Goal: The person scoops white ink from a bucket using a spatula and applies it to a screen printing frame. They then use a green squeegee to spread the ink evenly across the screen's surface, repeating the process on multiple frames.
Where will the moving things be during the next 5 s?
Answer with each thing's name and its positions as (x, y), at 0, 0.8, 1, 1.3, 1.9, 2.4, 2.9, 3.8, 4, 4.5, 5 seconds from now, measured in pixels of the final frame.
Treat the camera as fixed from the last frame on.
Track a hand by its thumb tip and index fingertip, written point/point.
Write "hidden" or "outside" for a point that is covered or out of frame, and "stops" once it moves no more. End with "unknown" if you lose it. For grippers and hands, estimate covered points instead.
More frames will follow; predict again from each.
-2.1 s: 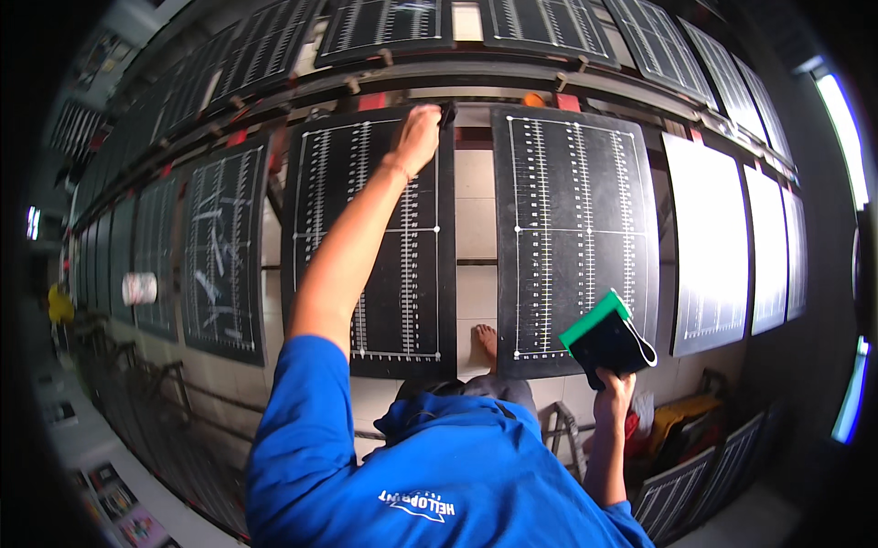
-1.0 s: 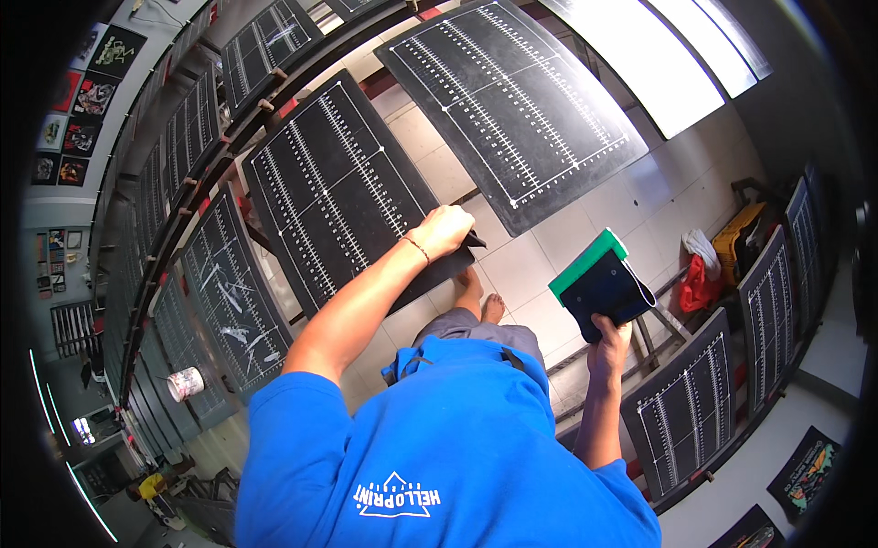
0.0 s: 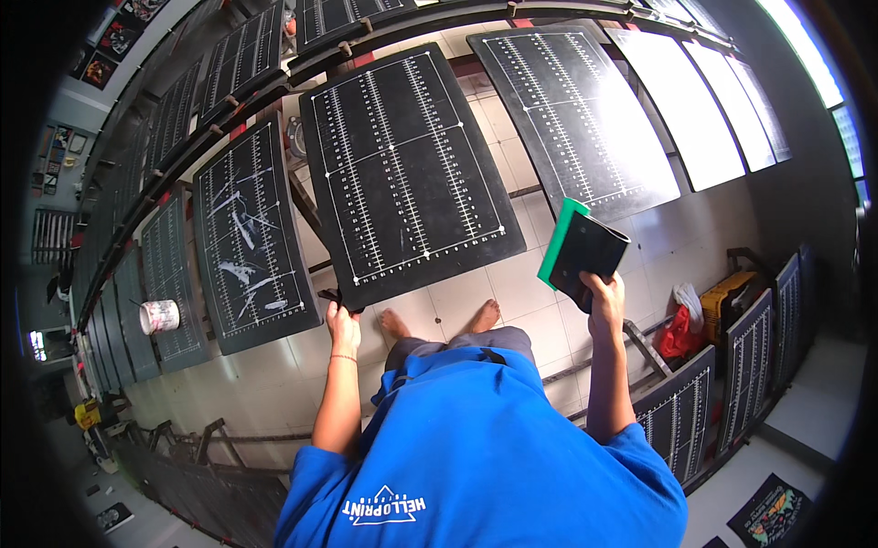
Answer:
green squeegee with black handle: (584, 252) (469, 290) (448, 244) (310, 183) (228, 186) (238, 293) (223, 252) (223, 166) (208, 190) (241, 318) (236, 317)
small black cloth: (335, 299) (348, 266) (308, 305) (235, 365) (228, 394) hidden hidden (252, 417) (265, 418) (274, 409) (261, 401)
left hand: (346, 298)/(347, 293) (340, 271)/(345, 263) (297, 301)/(303, 296) (232, 368)/(235, 366) (226, 394)/(226, 393) (126, 452)/(116, 445) (87, 428)/(88, 416) (249, 415)/(246, 414) (262, 417)/(261, 415) (271, 409)/(273, 408) (259, 399)/(262, 398)
right hand: (586, 274)/(587, 263) (468, 308)/(477, 292) (450, 262)/(457, 245) (319, 198)/(323, 189) (243, 178)/(243, 171) (249, 306)/(238, 291) (234, 259)/(220, 248) (230, 163)/(234, 159) (216, 192)/(216, 189) (251, 326)/(240, 313) (249, 331)/(237, 313)

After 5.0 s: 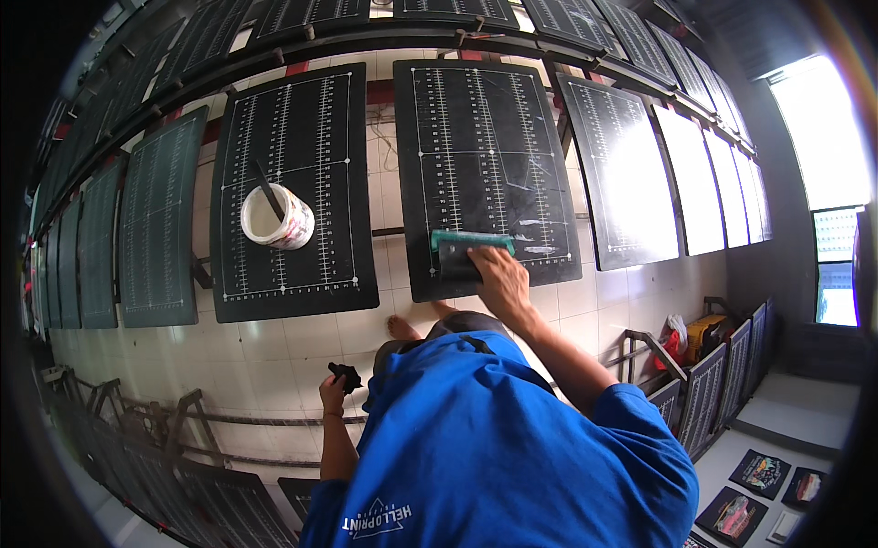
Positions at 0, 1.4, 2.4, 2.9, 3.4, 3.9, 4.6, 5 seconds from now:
green squeegee with black handle: (468, 255) (503, 266) (491, 84) (454, 108) (506, 97) (538, 202) (544, 235) (498, 256)
small black cloth: (346, 377) (359, 375) (369, 392) (382, 398) (370, 396) (333, 374) (299, 365) (303, 380)
left hand: (344, 375)/(345, 374) (358, 373)/(359, 373) (366, 391)/(367, 389) (381, 398)/(380, 397) (368, 395)/(368, 394) (332, 373)/(334, 373) (300, 363)/(302, 363) (306, 383)/(306, 385)
right hand: (489, 275)/(476, 249) (524, 288)/(508, 263) (512, 99)/(501, 85) (482, 117)/(461, 105) (530, 108)/(515, 92) (554, 226)/(549, 200) (563, 256)/(559, 233) (496, 282)/(504, 265)

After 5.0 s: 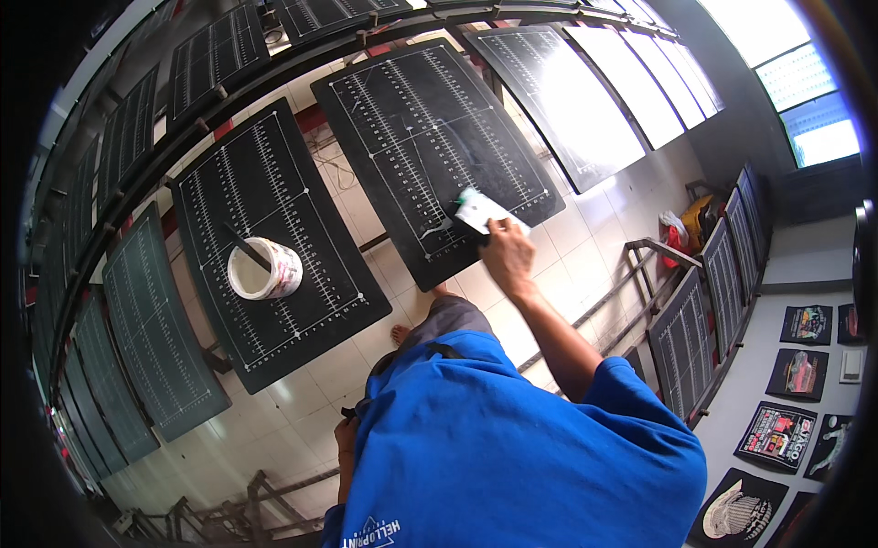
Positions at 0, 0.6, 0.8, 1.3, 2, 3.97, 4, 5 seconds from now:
green squeegee with black handle: (484, 219) (457, 237) (412, 252) (502, 241) (441, 182) (382, 129) (390, 140) (425, 118)
small black cloth: (350, 414) (356, 408) (360, 411) (374, 414) (378, 404) (386, 402) (389, 401) (398, 389)
left hand: (354, 416)/(355, 418) (358, 408)/(357, 407) (362, 408)/(363, 408) (374, 413)/(374, 411) (376, 403)/(378, 403) (382, 402)/(384, 402) (385, 400)/(387, 401) (395, 389)/(396, 388)
right hand: (493, 244)/(493, 225) (466, 258)/(468, 241) (435, 268)/(434, 247) (532, 246)/(509, 232) (476, 192)/(450, 174) (405, 129)/(390, 124) (416, 148)/(399, 140) (435, 129)/(434, 118)

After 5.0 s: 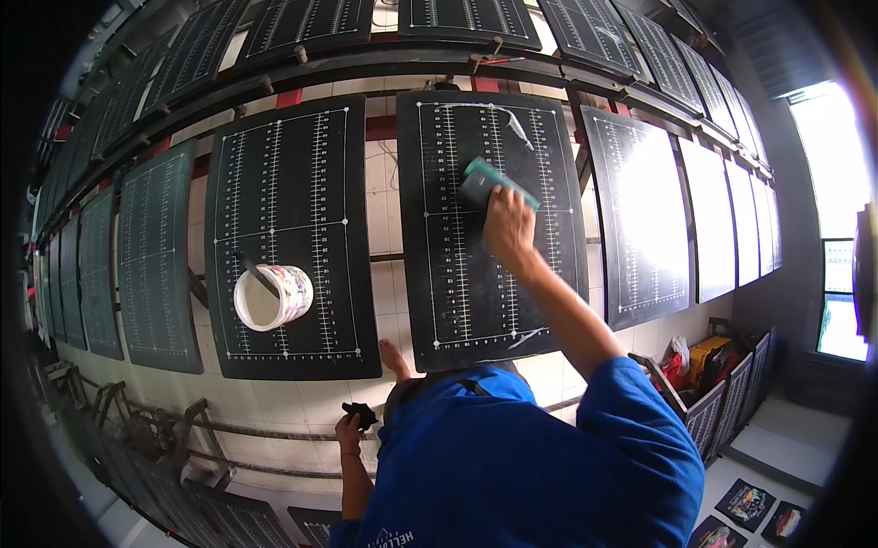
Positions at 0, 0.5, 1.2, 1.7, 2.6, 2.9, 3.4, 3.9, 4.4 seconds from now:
green squeegee with black handle: (494, 189) (501, 95) (481, 327) (481, 259) (479, 318) (503, 354) (499, 135) (490, 219) (496, 130)
small black cloth: (359, 414) (346, 424) (332, 400) (328, 417) (341, 404) (343, 386) (360, 434) (401, 445) (389, 460)
left hand: (357, 413)/(358, 411) (344, 423)/(345, 421) (330, 399)/(331, 400) (326, 414)/(328, 413) (340, 402)/(340, 402) (340, 384)/(339, 384) (355, 432)/(356, 430) (403, 445)/(405, 446) (389, 456)/(391, 458)
right hand: (499, 205)/(503, 193) (512, 112)/(516, 114) (510, 341)/(492, 319) (506, 280)/(490, 255) (503, 334)/(487, 312) (522, 371)/(510, 347) (525, 146)/(514, 134) (517, 230)/(497, 212) (522, 134)/(505, 122)

